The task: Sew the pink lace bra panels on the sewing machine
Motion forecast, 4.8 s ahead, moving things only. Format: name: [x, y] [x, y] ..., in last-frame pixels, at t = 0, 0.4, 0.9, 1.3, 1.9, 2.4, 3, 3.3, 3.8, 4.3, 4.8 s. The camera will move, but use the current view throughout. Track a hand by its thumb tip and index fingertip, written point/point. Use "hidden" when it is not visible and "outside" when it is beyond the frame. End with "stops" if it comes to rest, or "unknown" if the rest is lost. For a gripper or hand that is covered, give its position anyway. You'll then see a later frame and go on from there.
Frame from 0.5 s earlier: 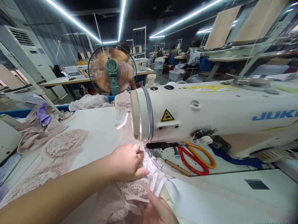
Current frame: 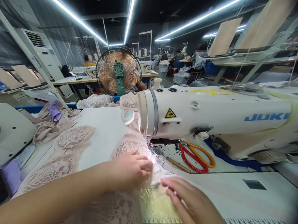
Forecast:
pink lace bra panel: [125, 180] [126, 180] [123, 180] [123, 178] [122, 181] [125, 183] [107, 186] [92, 188] [45, 173] [60, 157] [60, 157]
pink lace bra panel: [129, 107] [129, 107] [129, 107] [129, 107] [129, 107] [129, 107] [129, 107] [129, 107] [129, 107] [124, 120] [130, 122]
left hand: [143, 180]/[149, 180] [150, 201]/[157, 186] [145, 171]/[151, 170] [142, 161]/[148, 161] [142, 161]/[141, 148] [137, 170]/[136, 153] [110, 203]/[117, 182] [76, 219]/[89, 209] [45, 108]/[50, 104] [135, 121]/[135, 117] [133, 123]/[133, 120]
right hand: [168, 192]/[156, 182] [172, 189]/[158, 185] [167, 183]/[159, 176] [167, 175]/[153, 160] [161, 174]/[156, 164] [159, 172]/[156, 165] [160, 172]/[155, 166] [154, 174]/[153, 170] [158, 170]/[159, 164] [162, 169]/[164, 166] [162, 168]/[162, 165]

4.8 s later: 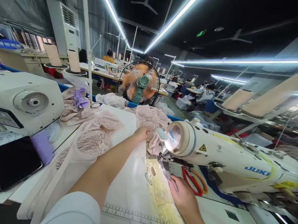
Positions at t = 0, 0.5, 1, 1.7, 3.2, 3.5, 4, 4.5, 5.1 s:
pink lace bra panel: [154, 134] [152, 133] [131, 135] [141, 170] [125, 198] [124, 197] stops
small metal blade: hidden hidden hidden hidden [195, 216] [147, 197] [142, 173] [137, 171] [143, 179]
left hand: [151, 134]/[150, 131] [148, 130]/[147, 129] [118, 136]/[122, 136] [132, 210]/[132, 209] [131, 192]/[125, 182] [133, 193]/[131, 181] [134, 197]/[136, 177] [135, 197]/[136, 177] [135, 198]/[138, 177]
right hand: [170, 180]/[168, 177] [171, 180]/[169, 176] [172, 183]/[170, 177] outside/[155, 211] [188, 211]/[185, 213] [149, 193]/[146, 202] [145, 177]/[141, 178] [141, 173]/[138, 177] [148, 185]/[146, 190]

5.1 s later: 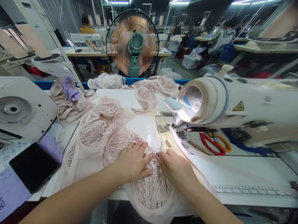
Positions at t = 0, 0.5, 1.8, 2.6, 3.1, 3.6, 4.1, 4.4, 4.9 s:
pink lace bra panel: [142, 174] [143, 174] [144, 172] [139, 172] [139, 172] [137, 168] [136, 163] stops
small metal blade: [158, 155] [150, 148] [158, 155] [155, 152] [154, 155] [168, 167] [156, 150] [149, 147] [158, 154]
left hand: [154, 174]/[153, 154] [154, 174]/[152, 155] [153, 173]/[153, 154] [152, 178]/[155, 158] [152, 181]/[153, 159] [147, 171]/[150, 153] [154, 175]/[154, 156] [154, 179]/[153, 158] [154, 180]/[155, 156]
right hand: [165, 159]/[163, 164] [156, 150]/[153, 154] [166, 160]/[163, 166] [160, 155]/[157, 159] [160, 161]/[158, 164] [173, 171]/[169, 178] [162, 155]/[160, 160] [155, 153]/[153, 155] [167, 161]/[163, 164]

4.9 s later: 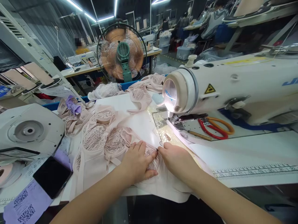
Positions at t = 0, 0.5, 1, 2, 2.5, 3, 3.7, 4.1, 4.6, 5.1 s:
small metal blade: [158, 149] [163, 149] [153, 147] [157, 149] [165, 153] [160, 153] [154, 152] [160, 155] [151, 148] [149, 149]
left hand: [157, 174]/[156, 152] [156, 172]/[153, 153] [158, 175]/[157, 155] [160, 175]/[159, 155] [162, 177]/[161, 157] [160, 175]/[160, 157] [150, 171]/[155, 156] [150, 170]/[155, 156] [149, 169]/[154, 157] [149, 169]/[152, 159]
right hand: [167, 155]/[164, 158] [167, 150]/[168, 157] [161, 153]/[157, 154] [167, 155]/[164, 158] [177, 159]/[171, 163] unknown

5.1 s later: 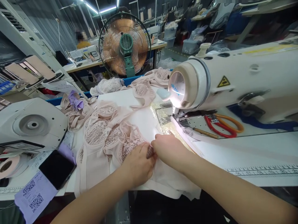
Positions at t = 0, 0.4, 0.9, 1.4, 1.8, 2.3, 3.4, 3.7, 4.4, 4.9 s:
pink lace bra panel: [136, 156] [134, 155] [133, 154] [132, 153] [131, 152] [131, 148] stops
small metal blade: [151, 146] [164, 150] [158, 149] [155, 147] [161, 152] [175, 160] [153, 142] [159, 146] [153, 142] [164, 147]
left hand: [151, 165]/[155, 156] [150, 165]/[156, 151] [153, 165]/[157, 153] [158, 177]/[159, 158] [159, 176]/[160, 156] [152, 166]/[156, 148] [159, 165]/[161, 152] [160, 165]/[162, 150] [160, 165]/[159, 153] [160, 165]/[163, 150]
right hand: [161, 150]/[158, 153] [169, 151]/[170, 160] [164, 151]/[164, 157] [160, 152]/[159, 155] [169, 158]/[166, 162] [177, 165]/[178, 176] [162, 146]/[159, 149] [169, 150]/[166, 154] [163, 148]/[159, 149] [173, 151]/[171, 154]

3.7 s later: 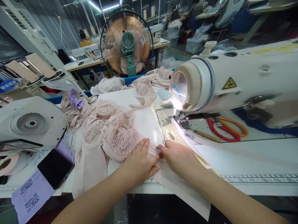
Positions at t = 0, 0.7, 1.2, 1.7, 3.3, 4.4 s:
pink lace bra panel: [129, 148] [129, 148] [129, 147] [128, 147] [141, 153] [147, 160]
small metal blade: [158, 148] [152, 144] [163, 149] [169, 153] hidden [295, 138]
pink elastic strip: [192, 146] [192, 146] [192, 146] [192, 146] [192, 146] [201, 159]
left hand: [158, 168]/[161, 152] [159, 167]/[158, 155] [158, 167]/[163, 152] [158, 167]/[163, 153] [169, 159]/[173, 154] [213, 191]/[200, 194]
right hand: [168, 153]/[165, 156] [162, 150]/[158, 151] [172, 153]/[171, 157] [183, 160]/[176, 161] unknown

